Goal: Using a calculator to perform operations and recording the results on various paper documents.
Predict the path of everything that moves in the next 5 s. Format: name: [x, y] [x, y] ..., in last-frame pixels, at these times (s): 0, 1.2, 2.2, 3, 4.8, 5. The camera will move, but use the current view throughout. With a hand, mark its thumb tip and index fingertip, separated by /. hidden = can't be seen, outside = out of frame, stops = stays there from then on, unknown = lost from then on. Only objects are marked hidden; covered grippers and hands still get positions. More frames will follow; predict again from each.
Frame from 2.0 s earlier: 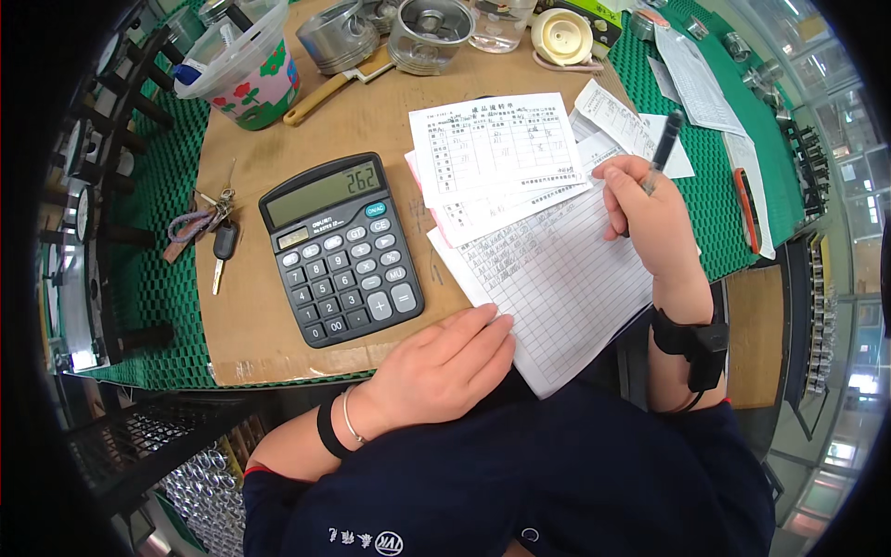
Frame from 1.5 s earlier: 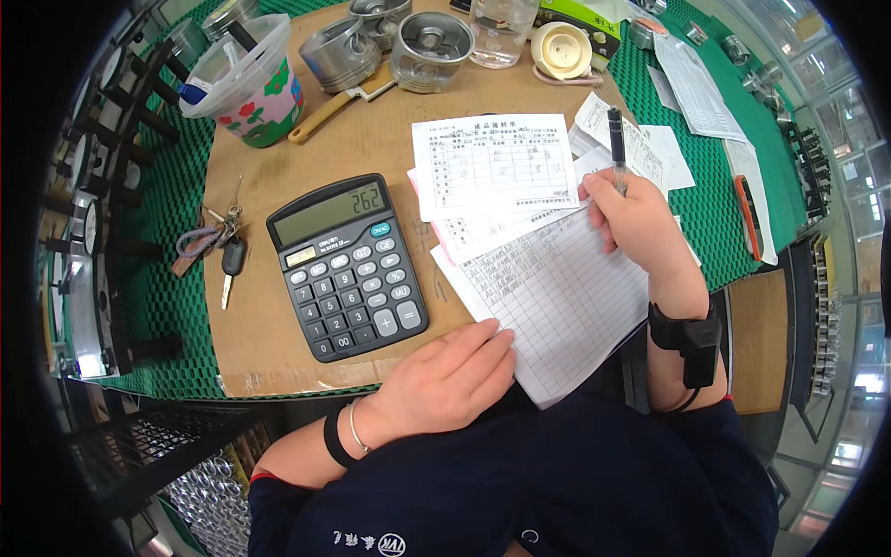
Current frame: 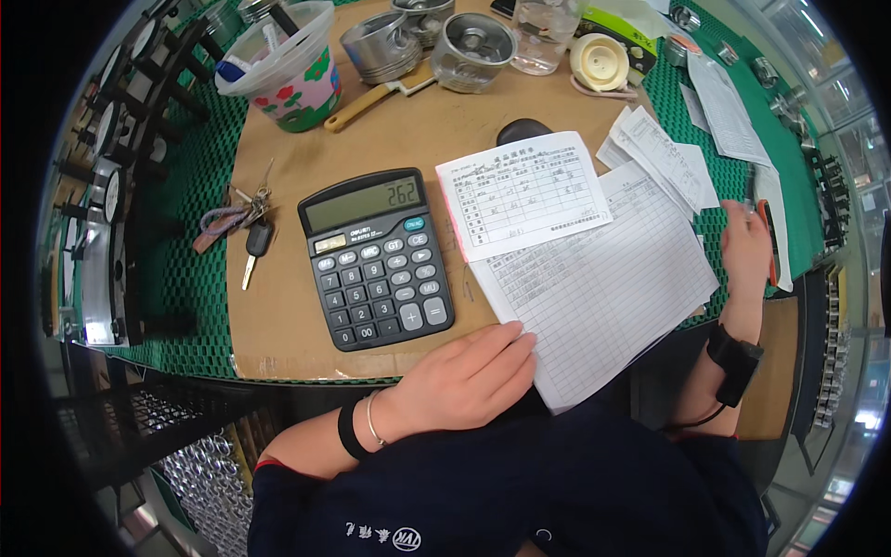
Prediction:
black pen: hidden [608, 320] [615, 306] [624, 306] [613, 314] [616, 309]
right hand: [733, 200]/[722, 207] [535, 300]/[562, 312] [547, 290]/[571, 307] [558, 281]/[580, 299] [549, 291]/[570, 306] [550, 289]/[576, 303]

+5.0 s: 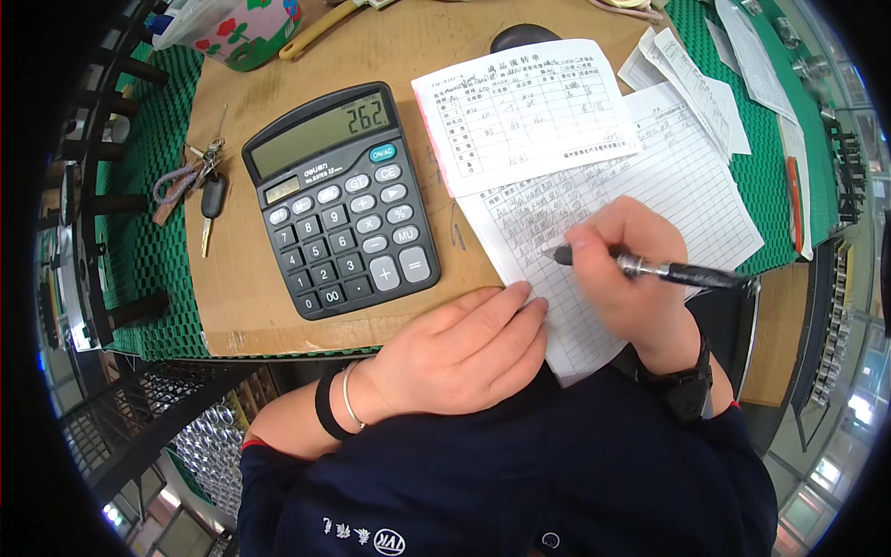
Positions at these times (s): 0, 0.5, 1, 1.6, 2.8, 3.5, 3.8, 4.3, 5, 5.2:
black pen: [647, 267] [650, 269] [654, 264] [653, 263] [659, 258] [661, 258] [665, 255] [662, 255] [678, 243] [677, 245]
right hand: [565, 235]/[598, 255] [568, 227]/[601, 253] [570, 230]/[604, 256] [573, 226]/[608, 255] [579, 220]/[612, 248] [584, 211]/[613, 243] [594, 218]/[609, 245] [595, 214]/[611, 242] [604, 205]/[628, 235] [601, 208]/[627, 236]

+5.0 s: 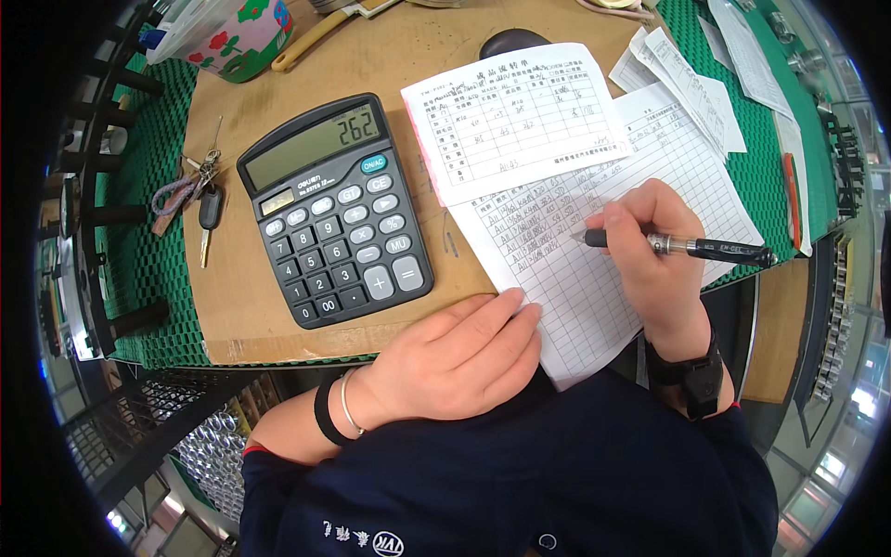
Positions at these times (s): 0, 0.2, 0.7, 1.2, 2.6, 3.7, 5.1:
black pen: [672, 245] [671, 247] [668, 255] [671, 249] [677, 240] [684, 235] [695, 218]
right hand: [597, 209]/[622, 238] [595, 211]/[621, 239] [588, 217]/[616, 242] [590, 210]/[618, 239] [605, 201]/[627, 232] [609, 196]/[633, 229] [628, 181]/[648, 214]

